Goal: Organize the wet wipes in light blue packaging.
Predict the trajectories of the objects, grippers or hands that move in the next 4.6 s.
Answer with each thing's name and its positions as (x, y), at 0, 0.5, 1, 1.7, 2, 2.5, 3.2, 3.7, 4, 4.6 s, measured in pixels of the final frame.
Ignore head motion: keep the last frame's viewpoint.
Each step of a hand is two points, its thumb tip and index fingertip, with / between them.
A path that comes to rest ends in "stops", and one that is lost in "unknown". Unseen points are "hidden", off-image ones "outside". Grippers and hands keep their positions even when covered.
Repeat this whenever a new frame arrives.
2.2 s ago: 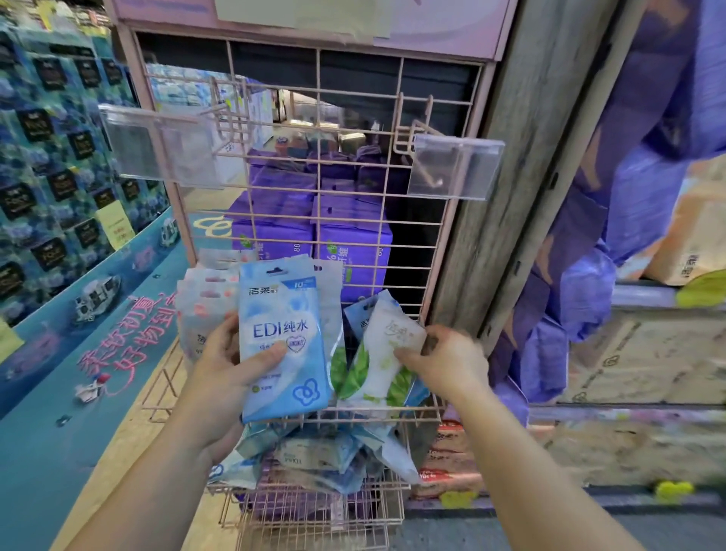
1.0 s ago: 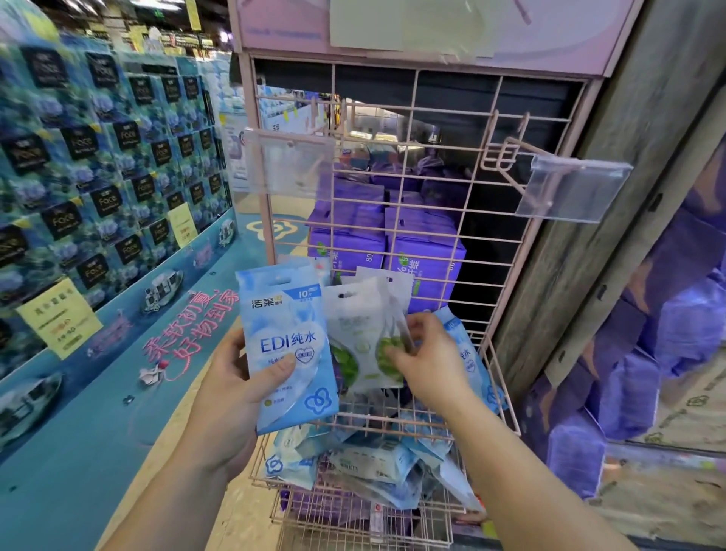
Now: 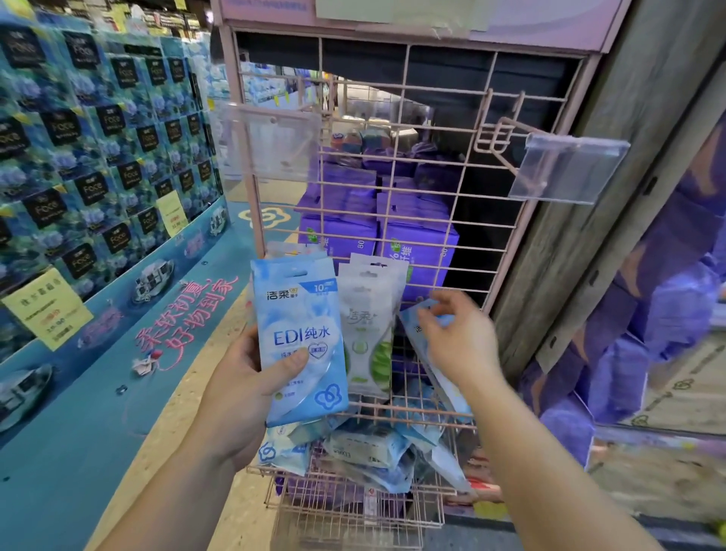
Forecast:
blue EDI hanging wipes pack: (299, 339) (372, 334) (454, 331) (464, 327) (461, 343) (453, 349) stops
blue EDI hanging wipes pack: (429, 350) (469, 316) (529, 263) (512, 275) (491, 286) hidden hidden hidden hidden hidden
left hand: (310, 355)/(301, 326) (376, 357)/(371, 329) (455, 349)/(435, 310) (452, 341)/(435, 306) (458, 354)/(437, 323) (387, 387)/(359, 403) (385, 370)/(384, 338) (370, 373)/(373, 358) (370, 372)/(377, 367) (347, 469)/(350, 460)
right hand: (420, 308)/(434, 289) (446, 306)/(448, 301) (450, 345)/(464, 295) (467, 337)/(481, 300) (464, 344)/(472, 320) (415, 374)/(434, 393) (422, 376)/(421, 369) (442, 375)/(427, 370) (502, 396)/(497, 415) (402, 468)/(414, 492)

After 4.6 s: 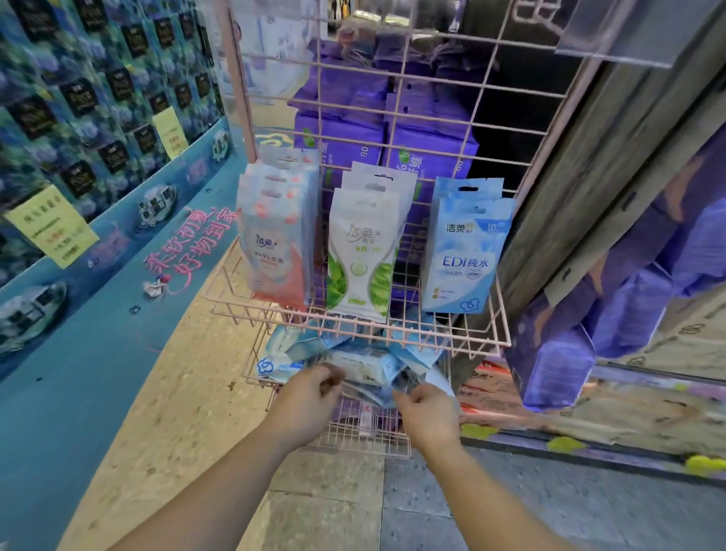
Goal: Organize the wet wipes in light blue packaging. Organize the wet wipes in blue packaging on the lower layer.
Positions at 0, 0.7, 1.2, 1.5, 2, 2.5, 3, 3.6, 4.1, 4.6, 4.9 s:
pink and light blue wipes pack: hidden hidden (353, 389) (376, 391) (370, 370) (362, 420) (259, 220) (265, 258) (258, 261) stops
small light blue EDI wipes pack: (363, 365) (353, 362) (348, 363) (350, 362) (352, 365) (355, 368) stops
left hand: (341, 385)/(344, 377) (312, 330)/(324, 346) (301, 343)/(281, 334) (350, 402)/(355, 373) (355, 393)/(350, 376) (361, 433)/(376, 415) (259, 257)/(255, 235) (255, 274)/(246, 252) (238, 357)/(238, 355) (261, 368)/(259, 347) (288, 353)/(285, 337)
right hand: (394, 387)/(404, 408) (372, 353)/(364, 369) (379, 386)/(398, 400) (377, 398)/(375, 405) (442, 396)/(446, 411) (384, 420)/(383, 408) (288, 244)/(290, 219) (293, 261)/(299, 247) (282, 368)/(287, 382) (298, 349)/(294, 353) (311, 354)/(305, 345)

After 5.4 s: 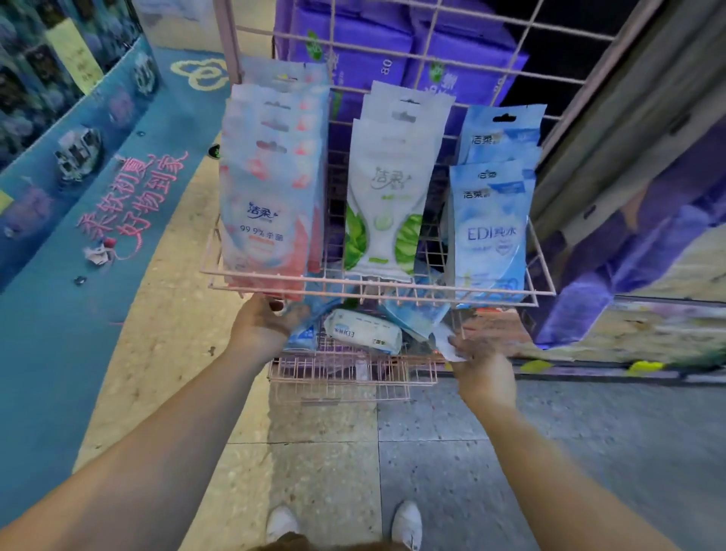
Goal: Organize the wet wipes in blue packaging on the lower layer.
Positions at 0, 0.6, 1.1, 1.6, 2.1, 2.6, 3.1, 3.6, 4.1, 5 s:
white and green wipes pack: (446, 341) (459, 377) (379, 393) (353, 391) (349, 381) (393, 372) (442, 412) (379, 274) (396, 211) (391, 223)
blue EDI hanging wipes pack: hidden hidden hidden hidden hidden (430, 359) (496, 408) (519, 269) (513, 219) (515, 221)
small light blue EDI wipes pack: (415, 312) (415, 312) (428, 322) (444, 316) (434, 320) (443, 330) stops
left hand: (314, 308)/(294, 307) (439, 349)/(432, 355) (389, 404)/(380, 388) (361, 395)/(357, 384) (356, 379)/(352, 370) (398, 367)/(405, 364) (465, 444)/(449, 383) (386, 274)/(397, 256) (381, 237)/(359, 193) (499, 239)/(471, 191)
right hand: (458, 358)/(452, 340) (481, 397)/(483, 405) (432, 350)/(464, 312) (440, 331)/(472, 329) (423, 339)/(433, 348) (439, 388)/(430, 406) (466, 366)/(410, 369) (531, 271)/(515, 257) (514, 228)/(524, 216) (513, 243)/(544, 190)

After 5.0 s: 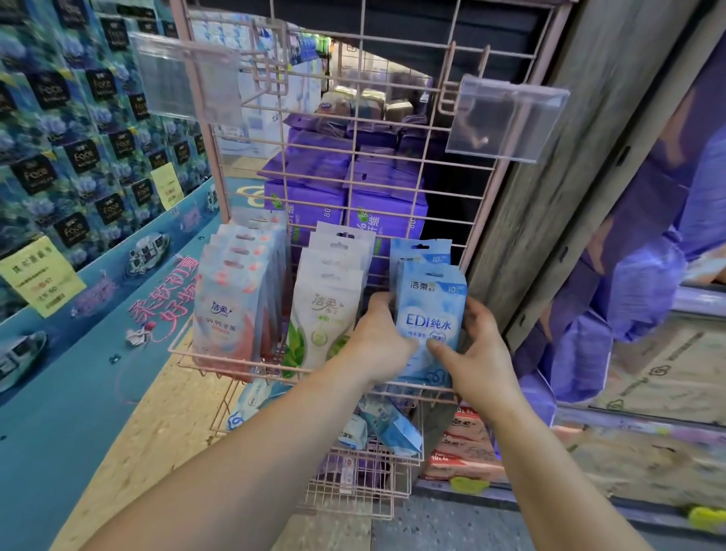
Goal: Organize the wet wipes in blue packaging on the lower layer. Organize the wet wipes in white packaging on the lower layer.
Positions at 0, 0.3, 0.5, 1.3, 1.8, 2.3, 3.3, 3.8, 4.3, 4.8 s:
blue EDI hanging wipes pack: (430, 324) (424, 325) (428, 320) (418, 339) stops
white and green wipes pack: hidden hidden hidden hidden hidden (323, 392) (298, 457) (317, 421) (296, 440) (335, 491)
blue EDI hanging wipes pack: hidden hidden hidden hidden hidden hidden hidden (397, 386) (414, 413) (403, 508)
small light blue EDI wipes pack: (250, 406) (250, 406) (250, 406) (268, 394) (238, 394) (241, 399) (254, 416) stops
left hand: (415, 339)/(397, 298) (419, 344)/(414, 299) (415, 337)/(403, 292) (282, 414)/(267, 383) (240, 393)/(231, 375) (245, 417)/(228, 386) (295, 475)/(295, 446) (318, 432)/(310, 412) (300, 453)/(298, 437) (318, 523)/(338, 480)
right hand: (429, 343)/(454, 300) (424, 338)/(434, 302) (424, 338)/(442, 297) (343, 427)/(341, 421) unknown

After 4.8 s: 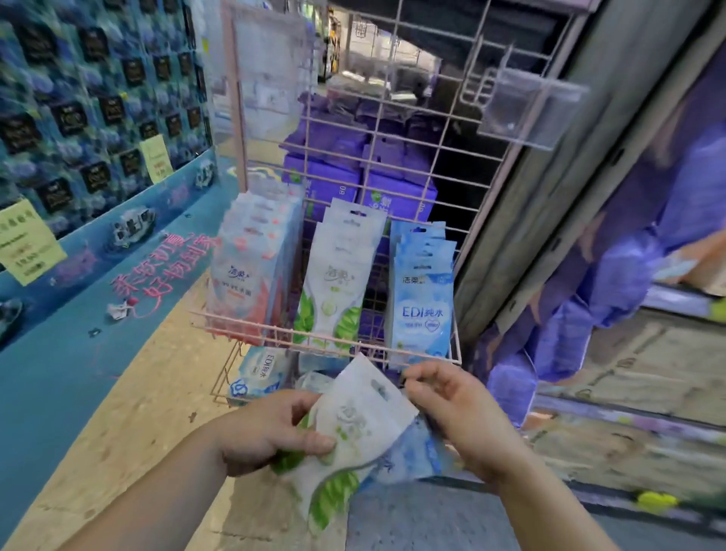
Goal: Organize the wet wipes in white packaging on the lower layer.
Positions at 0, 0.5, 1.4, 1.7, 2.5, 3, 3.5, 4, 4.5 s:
white and green wipes pack: (346, 437) (330, 278) (335, 284) (340, 277) (338, 293) stops
blue EDI hanging wipes pack: (406, 454) (433, 293) (436, 309) stops
small light blue EDI wipes pack: hidden hidden hidden hidden hidden hidden (322, 358) (322, 358) (307, 361)
small light blue EDI wipes pack: (338, 393) (338, 393) (338, 393) (338, 393) (338, 393) (338, 393) (338, 393) (332, 388) (311, 388)
left hand: (334, 460)/(345, 431) (334, 292)/(330, 269) (332, 306)/(314, 274) (334, 304)/(320, 266) (360, 331)/(353, 303) (326, 327)/(330, 300) (306, 368)/(303, 354) (293, 394)/(297, 368) (272, 410)/(268, 370)
right hand: (406, 384)/(402, 380) (450, 310)/(442, 296) (340, 308)/(368, 281) (348, 302)/(368, 253) (399, 349)/(403, 359) (408, 306)/(412, 327) (340, 402)/(339, 403) (344, 396)/(351, 382) (302, 386)/(325, 345)

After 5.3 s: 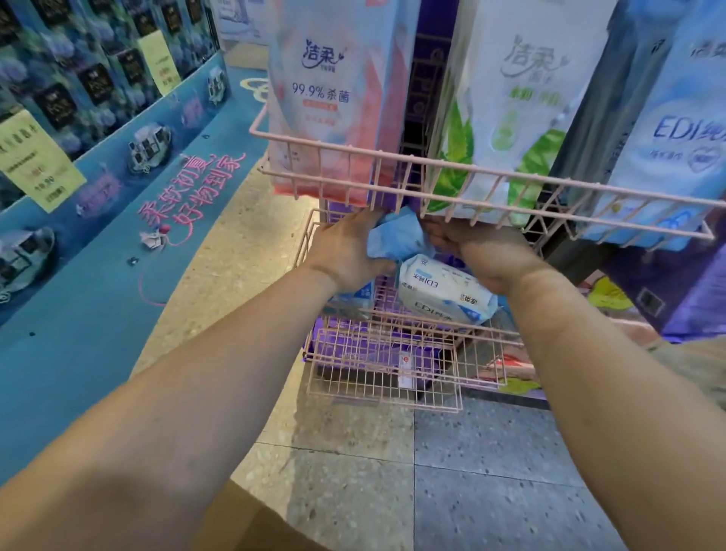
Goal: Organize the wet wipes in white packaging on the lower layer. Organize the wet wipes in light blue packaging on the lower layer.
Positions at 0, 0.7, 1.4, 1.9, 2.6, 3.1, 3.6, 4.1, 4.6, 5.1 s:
small light blue EDI wipes pack: (397, 236) (392, 275) (361, 246) (312, 219) (332, 217) (334, 217) (330, 220) (352, 222) (362, 234) (363, 231)
small light blue EDI wipes pack: (352, 298) (352, 298) (352, 298) (352, 298) (354, 271) (358, 265) (348, 283) (355, 282) stops
left hand: (399, 261)/(380, 212) (368, 308)/(395, 258) (333, 256)/(338, 242) (304, 219)/(309, 206) (313, 216)/(313, 209) (316, 220)/(317, 211) (309, 221)/(309, 217) (333, 221)/(333, 232) (335, 238)/(332, 218) (353, 245)/(319, 214)
right hand: (424, 224)/(425, 229) (436, 245)/(408, 285) (415, 265)/(424, 261) (359, 271)/(390, 274) (376, 275)/(379, 250) (322, 293)/(382, 255) (383, 300)/(355, 256) (401, 302)/(391, 281) (406, 293)/(394, 287) (505, 282)/(546, 266)

